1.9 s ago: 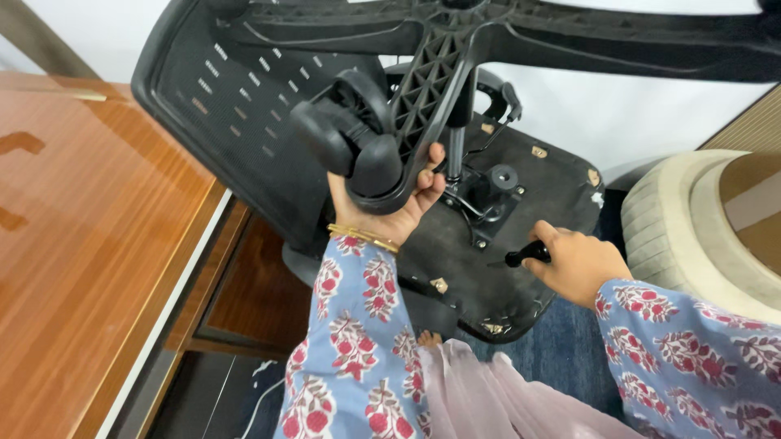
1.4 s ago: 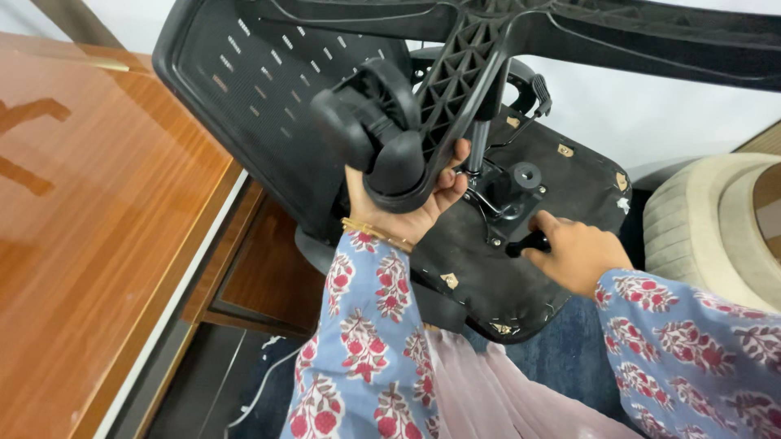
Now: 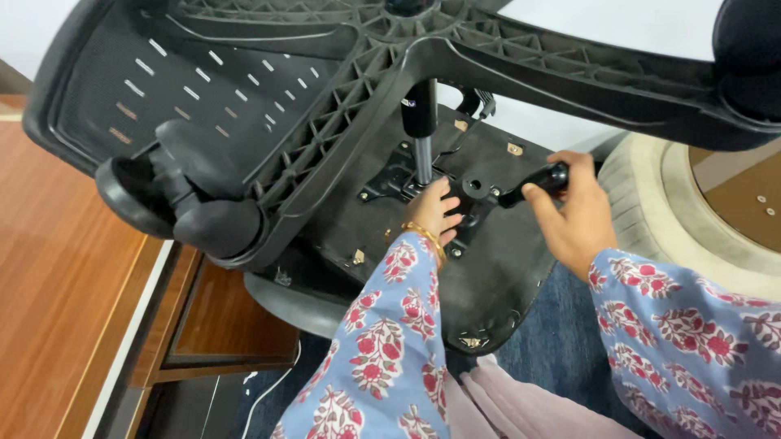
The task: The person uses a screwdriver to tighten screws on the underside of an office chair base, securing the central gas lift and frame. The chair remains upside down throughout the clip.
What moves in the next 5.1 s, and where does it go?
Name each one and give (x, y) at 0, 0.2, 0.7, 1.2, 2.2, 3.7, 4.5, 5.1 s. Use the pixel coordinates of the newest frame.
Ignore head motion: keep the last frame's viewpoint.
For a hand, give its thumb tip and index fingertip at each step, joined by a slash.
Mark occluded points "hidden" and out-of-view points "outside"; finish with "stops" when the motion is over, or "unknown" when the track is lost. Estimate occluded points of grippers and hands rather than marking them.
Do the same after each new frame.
black-handled screwdriver: (522, 191) (504, 199) (468, 219) (491, 222) (472, 215) (470, 236) (478, 233) (470, 229)
left hand: (443, 180)/(449, 187) (428, 210)/(432, 217) (407, 240)/(411, 247) (422, 227)/(425, 234) (441, 218)/(443, 225) (441, 216)/(449, 228) stops
right hand: (530, 189)/(557, 159) (505, 207)/(527, 181) (471, 224)/(489, 199) (497, 224)/(513, 201) (476, 228)/(481, 208) (479, 249)/(459, 226) (485, 240)/(480, 204) (469, 241)/(473, 216)

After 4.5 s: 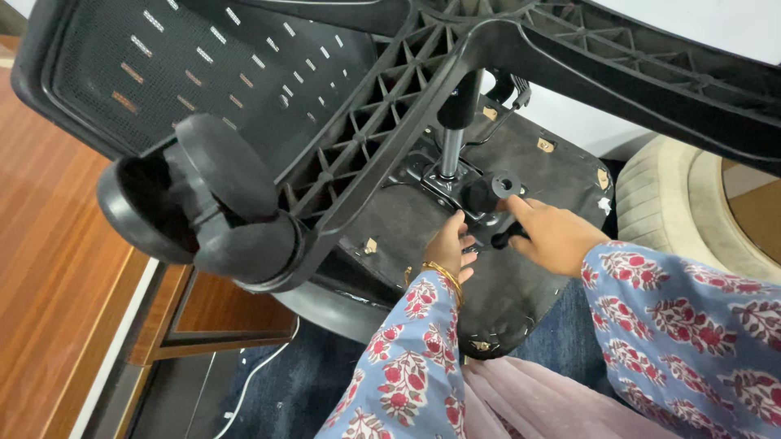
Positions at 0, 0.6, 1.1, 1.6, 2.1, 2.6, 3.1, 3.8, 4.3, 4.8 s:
left hand: (460, 212)/(467, 227) (462, 214)/(470, 227) (461, 215)/(468, 229) (457, 211)/(464, 225) (453, 209)/(463, 223) (453, 208)/(464, 222) (452, 206)/(463, 220) (453, 201)/(466, 214) (444, 199)/(457, 212) (442, 203)/(456, 217)
right hand: (514, 245)/(507, 204) (498, 246)/(500, 217) (516, 240)/(505, 221) (517, 249)/(494, 221) (507, 242)/(505, 210) (510, 240)/(510, 213) (524, 245)/(502, 219) (521, 237)/(510, 203) (510, 246)/(497, 212) (516, 240)/(518, 208)

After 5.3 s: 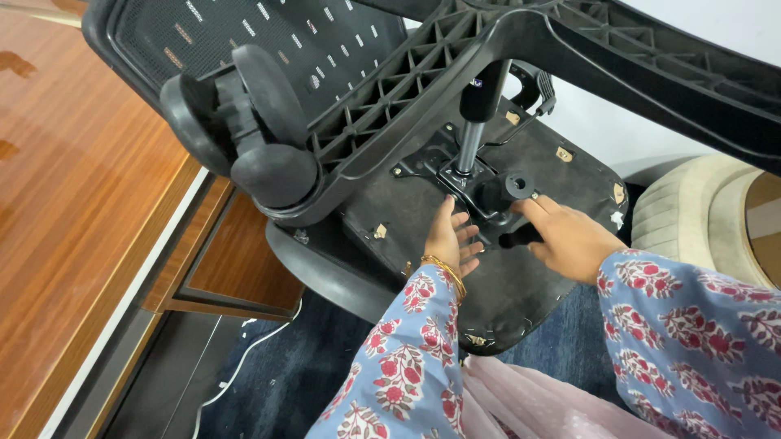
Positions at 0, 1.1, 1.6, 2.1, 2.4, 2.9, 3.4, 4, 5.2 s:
black-handled screwdriver: (514, 238) (511, 237) (513, 239) (513, 241) (516, 242) (518, 234) (525, 214) (573, 186) (557, 186)
left hand: (448, 198)/(467, 215) (443, 197)/(466, 215) (443, 198)/(467, 215) (444, 197)/(465, 213) (456, 202)/(469, 224) (463, 221)/(471, 237) (474, 207)/(479, 225) (493, 175)/(489, 194) (494, 160)/(492, 182)
right hand: (533, 246)/(517, 208) (522, 246)/(541, 223) (533, 258)/(541, 224) (526, 250)/(509, 231) (534, 253)/(527, 228) (541, 246)/(524, 220) (541, 221)/(543, 201) (589, 192)/(594, 177) (568, 193)/(569, 174)

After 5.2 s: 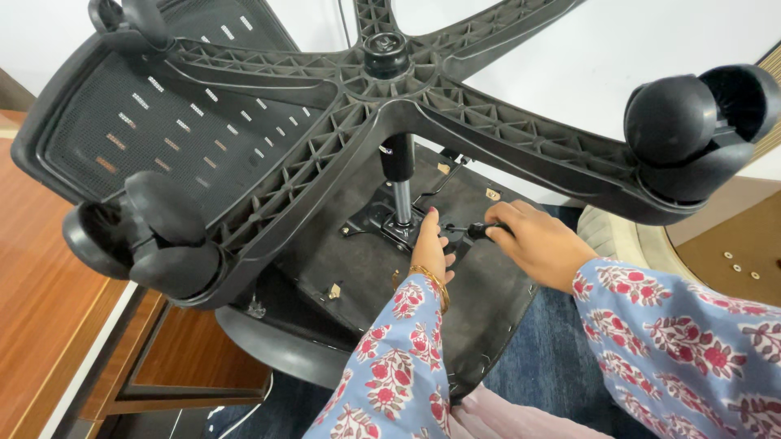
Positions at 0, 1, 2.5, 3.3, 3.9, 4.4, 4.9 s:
right hand: (491, 236)/(490, 218) (492, 225)/(506, 203) (518, 239)/(507, 212) (483, 224)/(488, 189) (503, 243)/(493, 204) stops

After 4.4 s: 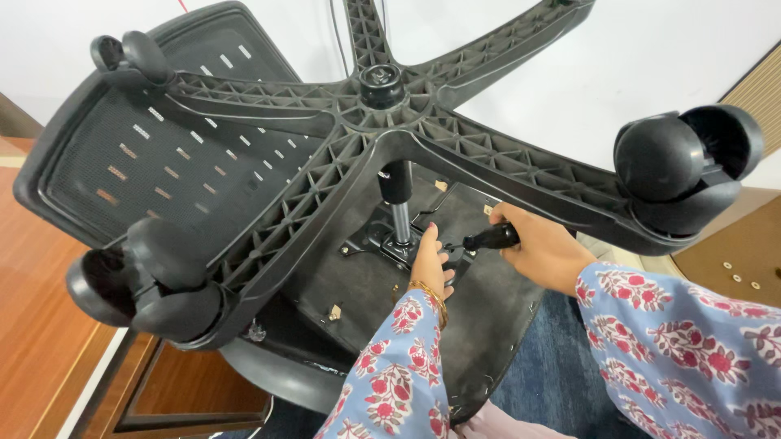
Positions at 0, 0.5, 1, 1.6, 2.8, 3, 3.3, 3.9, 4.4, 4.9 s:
black-handled screwdriver: (480, 240) (481, 240) (480, 243) (485, 236) (420, 310) (409, 323) (408, 327) (404, 340) (408, 338) (402, 332)
left hand: (431, 227)/(438, 244) (430, 230)/(437, 248) (429, 232)/(435, 250) (427, 248)/(436, 263) (360, 313)/(382, 314) (355, 313)/(379, 316) (346, 316)/(380, 315) (340, 315)/(372, 315) (339, 317)/(372, 316) (348, 314)/(377, 315)
right hand: (506, 251)/(498, 220) (501, 250)/(494, 219) (508, 255)/(487, 233) (501, 253)/(505, 222) (436, 319)/(436, 301) (424, 332)/(424, 318) (421, 336)/(419, 323) (421, 363)/(416, 356) (427, 358)/(425, 353) (418, 345)/(409, 327)

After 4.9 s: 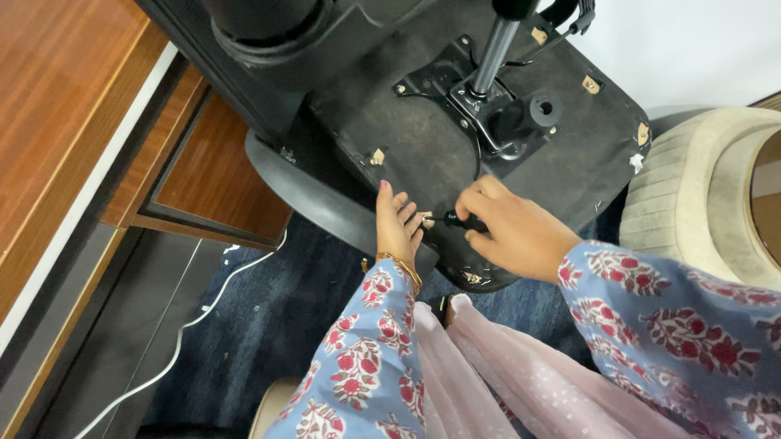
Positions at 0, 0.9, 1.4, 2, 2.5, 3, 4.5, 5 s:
black-handled screwdriver: (458, 219) (456, 217) (452, 206) (453, 202) (448, 204) (455, 205) (401, 120) (401, 120)
left hand: (382, 184)/(404, 194) (388, 190)/(406, 199) (393, 191)/(412, 201) (388, 192)/(408, 198) (392, 190)/(410, 197) (392, 190)/(410, 197) (431, 144)/(405, 151) (432, 174)/(421, 154)
right hand: (473, 239)/(467, 217) (471, 235)/(480, 207) (456, 202)/(483, 191) (456, 196)/(481, 180) (448, 201)/(471, 181) (463, 213)/(473, 185) (473, 212)/(483, 168) (488, 231)/(501, 198)

